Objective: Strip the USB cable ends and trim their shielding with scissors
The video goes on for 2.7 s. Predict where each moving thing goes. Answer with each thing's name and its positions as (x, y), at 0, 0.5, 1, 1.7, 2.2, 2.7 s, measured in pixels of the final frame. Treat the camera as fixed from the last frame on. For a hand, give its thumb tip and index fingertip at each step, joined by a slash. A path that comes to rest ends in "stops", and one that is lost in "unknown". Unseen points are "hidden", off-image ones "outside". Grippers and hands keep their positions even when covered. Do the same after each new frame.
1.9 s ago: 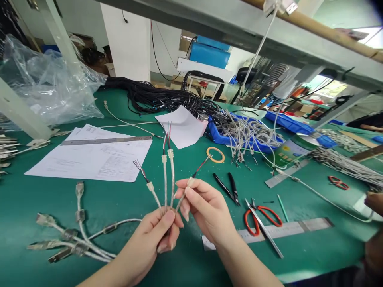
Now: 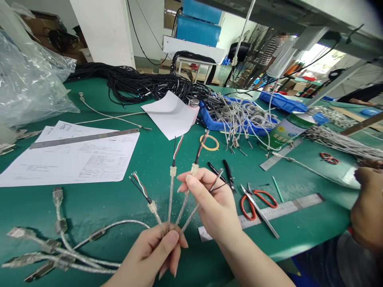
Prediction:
left hand: (181, 227)/(185, 249) (183, 229)/(188, 252) (179, 228)/(188, 254) (184, 237)/(181, 262) outside/(68, 268) unknown
right hand: (185, 180)/(184, 182) (175, 187)/(176, 192) (155, 213)/(153, 217) (152, 215)/(166, 220) unknown

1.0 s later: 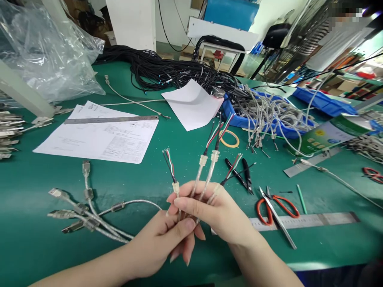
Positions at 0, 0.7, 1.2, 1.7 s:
bundle of four silver USB cables: (187, 212) (189, 216) (204, 216) outside
left hand: (197, 217)/(202, 243) (203, 227)/(195, 248) (67, 254)/(99, 230) outside
right hand: (177, 198)/(173, 202) (173, 200)/(185, 207) unknown

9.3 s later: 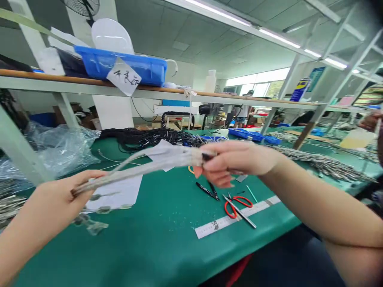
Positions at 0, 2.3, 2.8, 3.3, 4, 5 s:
bundle of silver USB cables: (141, 168) hidden (165, 207) (158, 204) (144, 206) (138, 209)

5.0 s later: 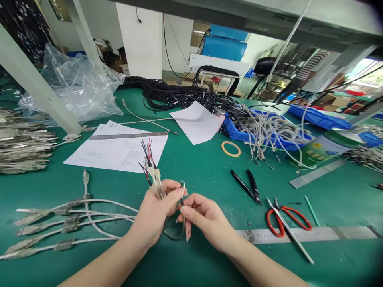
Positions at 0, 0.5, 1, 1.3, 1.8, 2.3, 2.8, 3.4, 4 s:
left hand: (187, 186)/(183, 192) (186, 188)/(182, 192) (186, 188)/(186, 192) (185, 189)/(184, 194) (186, 189)/(185, 196) (185, 193)/(186, 198) (188, 191)/(186, 200) (187, 194)/(186, 200) (184, 200)/(180, 200)
right hand: (181, 207)/(183, 211) (180, 214)/(182, 217) (184, 211)/(184, 213) (181, 217)/(184, 219) (179, 220)/(179, 224) (178, 223)/(181, 229) (179, 223)/(178, 230) (178, 225)/(176, 234) (250, 189)/(249, 195)

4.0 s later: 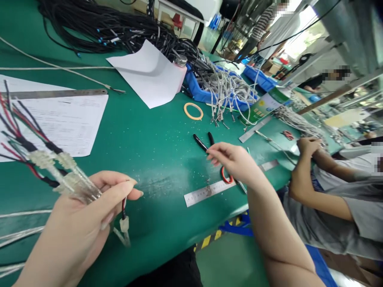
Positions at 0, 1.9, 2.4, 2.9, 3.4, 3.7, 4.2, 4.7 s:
bundle of silver USB cables: (84, 187) (86, 189) (90, 189) (95, 194) (101, 193) (101, 193) (102, 193) (104, 182)
red-handled scissors: (227, 175) (237, 173) (240, 157) (181, 198) (186, 202) (187, 202) (188, 201) (201, 138)
left hand: (133, 185)/(128, 187) (134, 184)/(129, 192) (138, 183)/(134, 191) (146, 191)/(139, 201) (145, 193)/(141, 200) (146, 193)/(142, 200) (148, 193)/(143, 199) (123, 166)/(133, 171)
right hand: (210, 152)/(209, 157) (229, 167)/(239, 170) (231, 158)/(231, 153) (162, 219)/(169, 214) (166, 212)/(175, 215) (165, 218)/(177, 214) (166, 224)/(189, 216) (181, 141)/(188, 150)

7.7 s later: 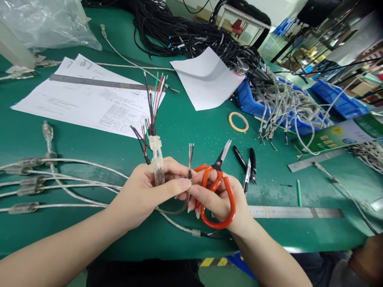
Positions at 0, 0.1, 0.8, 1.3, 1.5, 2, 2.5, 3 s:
bundle of silver USB cables: (159, 173) (158, 172) (157, 168) (152, 160) (157, 161) stops
red-handled scissors: (215, 182) (215, 182) (213, 179) (201, 184) (208, 178) (206, 182) (241, 152) (209, 172)
left hand: (190, 179)/(191, 184) (187, 180)/(191, 185) (186, 176)/(189, 183) (183, 163)/(184, 165) (186, 165)/(191, 169) (191, 171)/(190, 181) (190, 170)/(178, 173) (190, 167)/(186, 170)
right hand: (188, 190)/(191, 188) (187, 189)/(190, 188) (189, 186)/(187, 191) (179, 193)/(176, 192) (183, 185)/(182, 186) (181, 195)/(183, 196) (210, 156)/(210, 163) (188, 186)/(192, 187)

